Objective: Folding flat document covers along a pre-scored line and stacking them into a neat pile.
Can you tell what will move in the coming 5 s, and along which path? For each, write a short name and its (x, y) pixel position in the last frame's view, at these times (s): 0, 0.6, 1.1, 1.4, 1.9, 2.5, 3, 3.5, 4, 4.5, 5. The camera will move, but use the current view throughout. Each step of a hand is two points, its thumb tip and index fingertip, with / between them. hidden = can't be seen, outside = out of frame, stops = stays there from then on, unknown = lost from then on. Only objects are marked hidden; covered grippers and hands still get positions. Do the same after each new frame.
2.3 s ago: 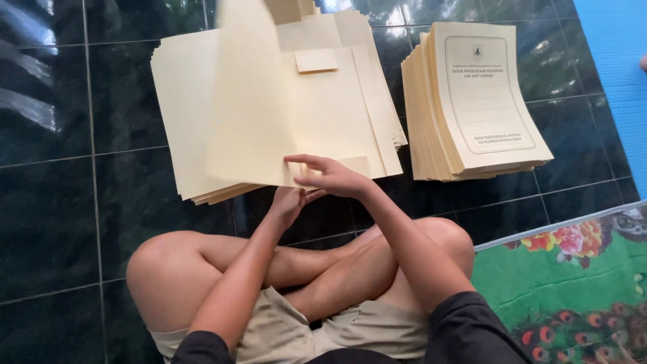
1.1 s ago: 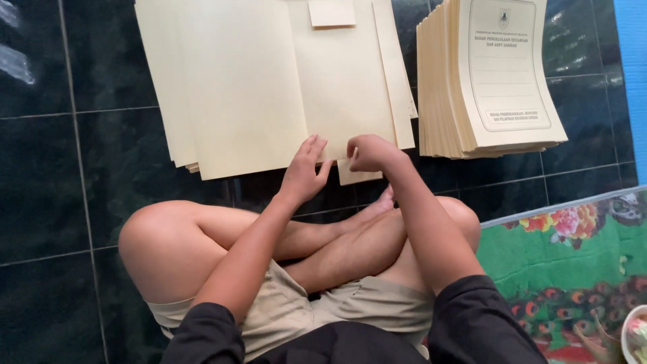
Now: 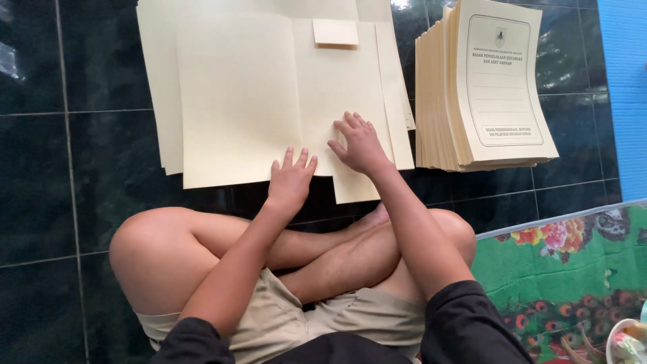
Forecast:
cream document folder: (298, 99) (278, 107) (257, 96) (247, 83) (257, 86) (273, 110) (305, 124) (310, 120) (308, 116) (290, 96) (286, 94)
left hand: (303, 180)/(314, 159) (321, 184)/(319, 154) (320, 182)/(318, 148) (317, 178)/(319, 149) (310, 180)/(320, 148) (301, 192)/(322, 153) (306, 204)/(319, 157) (310, 205)/(319, 159) (311, 205)/(321, 157) (309, 175)/(317, 156) (307, 176)/(312, 153)
right hand: (331, 143)/(335, 125) (316, 105)/(325, 88) (288, 78)/(315, 48) (288, 79)/(309, 30) (287, 81)/(313, 40) (355, 132)/(364, 110) (415, 134)/(421, 116) (403, 113)/(396, 122) (419, 94)/(413, 104) (379, 120)/(406, 104) (402, 155)/(413, 140)

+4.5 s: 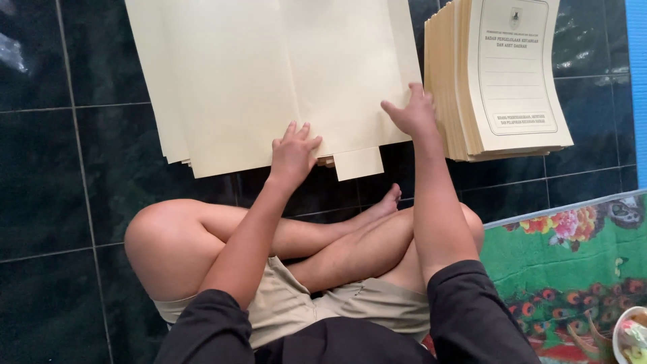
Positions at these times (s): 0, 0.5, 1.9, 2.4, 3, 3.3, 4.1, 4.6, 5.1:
cream document folder: (293, 76) (289, 75) (280, 54) stops
cream document folder: (516, 63) (516, 63) (511, 84) (449, 92) (334, 110) (336, 112) (338, 109) (343, 110) (290, 95)
left hand: (311, 159)/(320, 140) (309, 161)/(315, 137) (345, 158)/(349, 152) (342, 138)/(339, 123) (314, 140)/(310, 125) (312, 137)/(281, 102) (320, 142)/(285, 101) (315, 119)/(285, 106) (285, 115)/(295, 110)
right hand: (383, 104)/(411, 87) (405, 141)/(417, 125) (463, 131)/(468, 123) (405, 125)/(405, 117) (385, 106)/(398, 108) (377, 128)/(394, 128) (384, 123)/(398, 122) (421, 76)/(388, 95) (299, 176)/(295, 133)

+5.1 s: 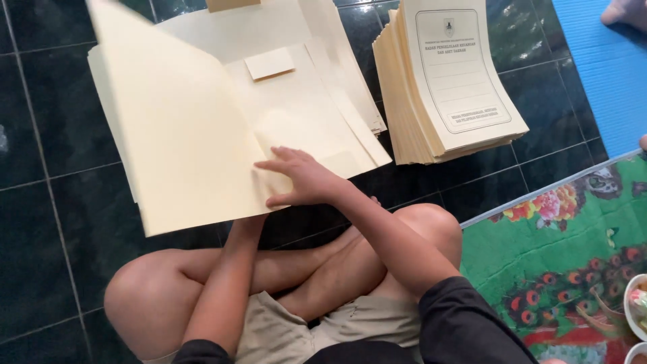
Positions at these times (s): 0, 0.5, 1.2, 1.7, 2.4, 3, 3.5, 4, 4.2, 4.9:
cream document folder: (248, 131) (238, 113) (239, 104) (234, 101) (220, 109) (217, 119) (239, 120) (212, 115) (198, 124) (229, 129)
left hand: (247, 151)/(258, 143) (279, 157)/(294, 158) (289, 157)/(289, 159) (282, 162)/(280, 182) (309, 186)/(297, 153) (308, 181)/(320, 158) (327, 211)/(346, 193) (300, 184)/(318, 157) (283, 180)/(289, 143) (325, 208)/(344, 187)
right hand: (268, 209)/(258, 167) (298, 168)/(282, 132) (306, 185)/(305, 170) (316, 151)/(321, 137) (349, 130)/(347, 113) (330, 135)/(325, 126) (348, 82)/(341, 102) (306, 125)/(311, 123) (301, 159)/(302, 146) (338, 92)/(335, 83)

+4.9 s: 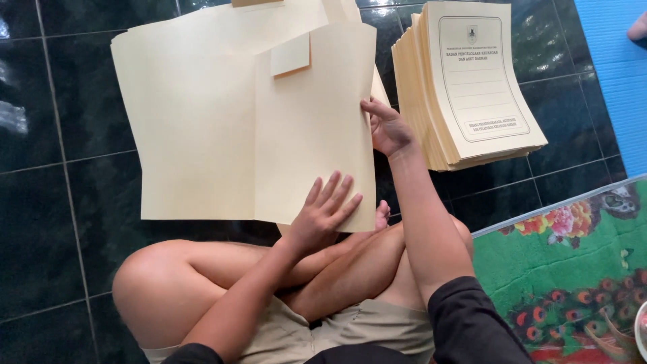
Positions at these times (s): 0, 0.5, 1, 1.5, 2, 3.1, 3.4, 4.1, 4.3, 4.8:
cream document folder: (255, 131) (258, 136) (259, 139) (265, 141) (265, 142) (261, 136) (265, 129) (261, 122) (258, 112) (246, 101)
left hand: (342, 215)/(364, 195) (335, 219)/(362, 194) (320, 202)/(310, 168) (328, 198)/(312, 168) (327, 197)/(309, 167) (325, 195)/(309, 165) (312, 200)/(310, 170) (268, 214)/(280, 178) (279, 194)/(286, 173) (270, 177)/(275, 158)
right hand: (363, 101)/(359, 93) (371, 104)/(388, 92) (329, 135)/(331, 118) (304, 113)/(320, 100) (296, 101)/(300, 75) (301, 115)/(328, 90) (337, 146)/(353, 128) (386, 143)/(384, 136) (379, 125)/(378, 116) (371, 143)/(368, 128)

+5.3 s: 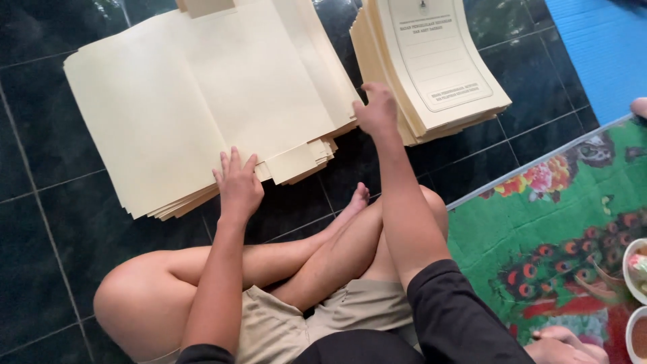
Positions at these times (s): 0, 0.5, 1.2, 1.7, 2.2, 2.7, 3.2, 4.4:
cream document folder: (437, 49) (437, 49) (432, 50) (379, 56) (272, 81) (280, 77) (273, 84) (236, 113)
left hand: (252, 177)/(255, 159) (370, 130)/(371, 128) (433, 96)/(421, 114) (346, 107)/(340, 98) (246, 167)/(240, 154) (246, 161)/(241, 148) (243, 163)/(238, 150) (222, 161)/(260, 159)
right hand: (358, 104)/(364, 89) (454, 80)/(457, 77) (495, 54)/(487, 54) (434, 56)/(436, 57) (318, 115)/(345, 82) (315, 114)/(337, 77) (313, 111)/(314, 88) (285, 164)/(286, 139)

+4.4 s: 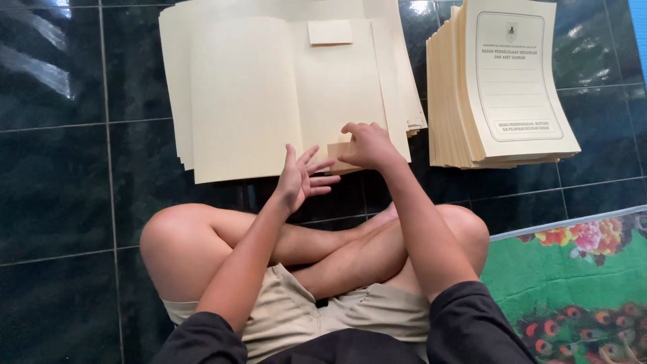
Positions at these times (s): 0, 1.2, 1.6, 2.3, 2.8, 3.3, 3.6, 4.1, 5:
cream document folder: (298, 99) (293, 100) (293, 99) (274, 90) (294, 112) (306, 123) (300, 105) (281, 98) (281, 93)
left hand: (287, 142)/(317, 148) (332, 184)/(327, 151) (338, 182)/(329, 150) (357, 177)/(357, 147) (344, 197)/(362, 190) (348, 223)/(369, 222) (346, 191)/(367, 187) (338, 175)/(361, 166) (333, 169)/(354, 153)
right hand: (340, 158)/(345, 135) (344, 181)/(342, 155) (373, 136)/(381, 113) (391, 131)/(385, 121) (406, 106)/(400, 105) (436, 81)/(423, 82) (400, 80)/(394, 76) (389, 108)/(403, 89) (367, 161)/(362, 134)

